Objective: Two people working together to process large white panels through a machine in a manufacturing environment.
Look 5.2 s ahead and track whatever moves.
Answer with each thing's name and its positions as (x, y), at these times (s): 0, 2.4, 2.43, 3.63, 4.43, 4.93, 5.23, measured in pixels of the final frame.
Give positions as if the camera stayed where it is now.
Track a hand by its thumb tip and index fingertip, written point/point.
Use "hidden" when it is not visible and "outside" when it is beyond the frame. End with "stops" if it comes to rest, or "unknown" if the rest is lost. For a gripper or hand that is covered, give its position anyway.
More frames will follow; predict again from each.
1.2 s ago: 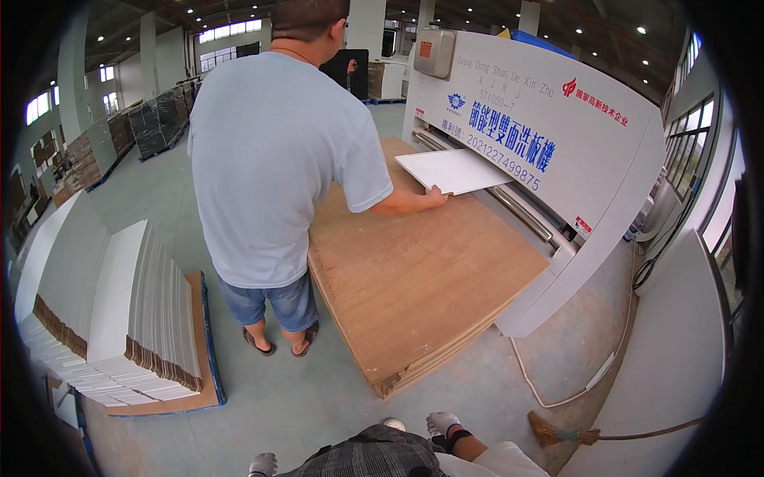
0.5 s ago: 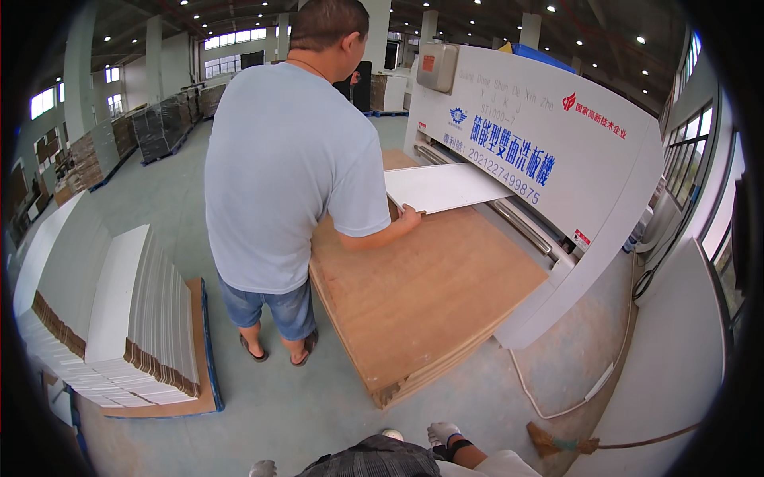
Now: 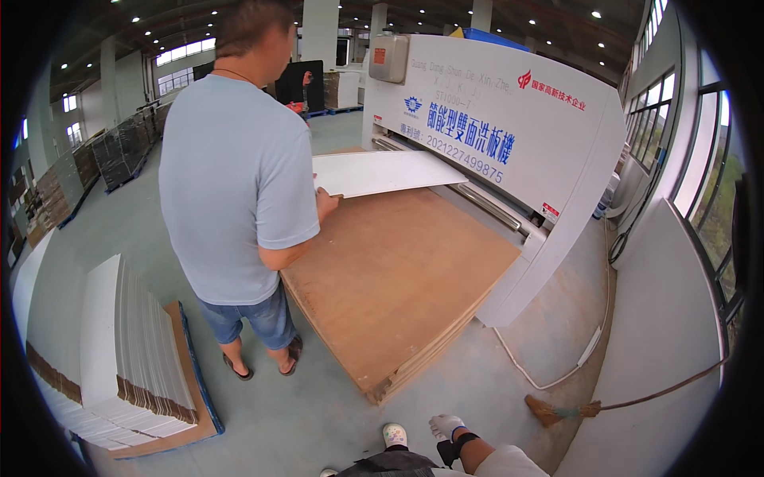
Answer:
left hand: outside (333, 390)/(318, 372) (333, 390)/(318, 372) (289, 383)/(255, 383) (321, 396)/(304, 374) (324, 393)/(308, 374) (330, 392)/(314, 373)
right hand: (432, 420)/(430, 425) (467, 292)/(466, 283) stops

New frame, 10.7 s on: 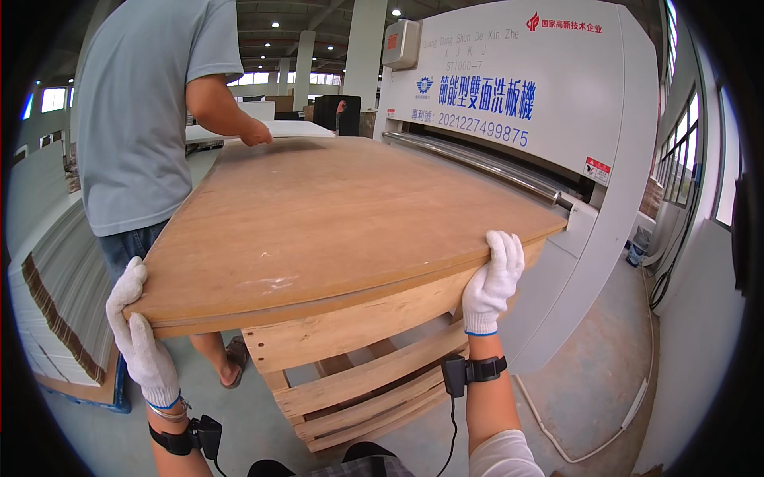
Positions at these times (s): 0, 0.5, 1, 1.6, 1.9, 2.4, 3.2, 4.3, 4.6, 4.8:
left hand: (133, 316)/(135, 281) (133, 313)/(134, 276) (150, 313)/(146, 283) (176, 305)/(162, 284) (175, 307)/(165, 280) (171, 309)/(162, 280) (154, 310)/(148, 280) (143, 307)/(143, 278) stops

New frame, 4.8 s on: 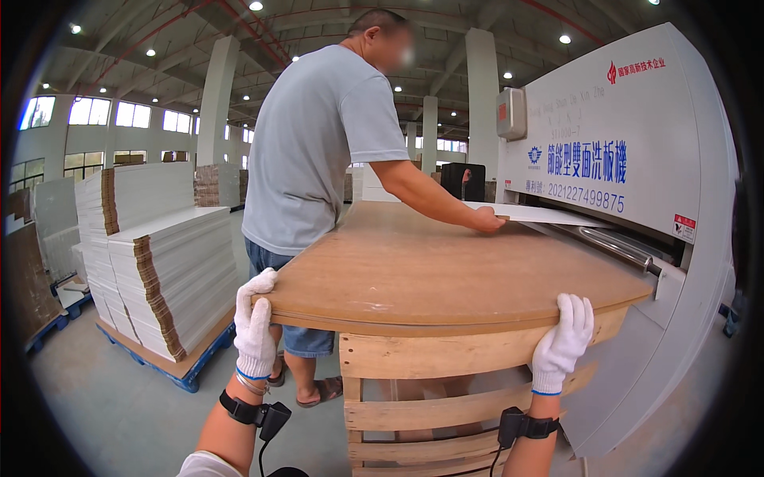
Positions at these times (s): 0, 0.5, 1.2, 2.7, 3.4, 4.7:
right hand: (563, 327)/(566, 297) (563, 328)/(564, 296) (562, 327)/(563, 296) (568, 326)/(568, 295) (567, 325)/(569, 296) (566, 308)/(569, 290)

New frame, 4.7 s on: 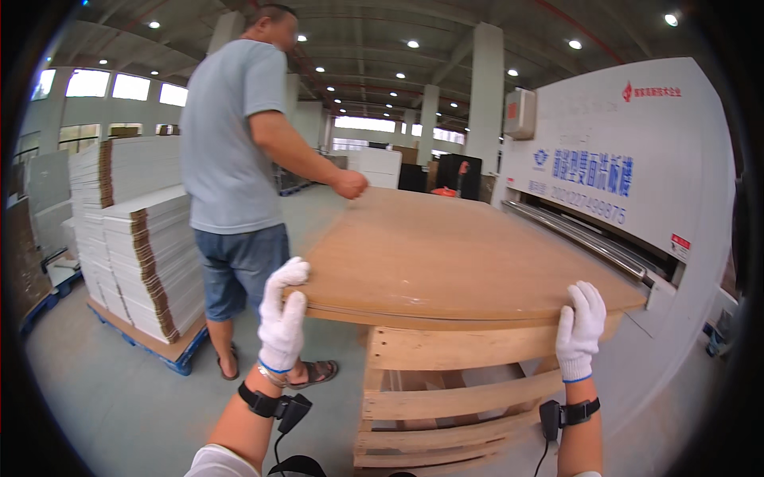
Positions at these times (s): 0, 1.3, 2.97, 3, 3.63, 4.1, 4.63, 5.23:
left hand: (297, 295)/(299, 276) (285, 293)/(289, 270) (273, 288)/(280, 265) (272, 288)/(279, 266) (267, 286)/(276, 265) (266, 286)/(276, 262) unknown
right hand: (570, 308)/(573, 292) (556, 312)/(558, 295) stops

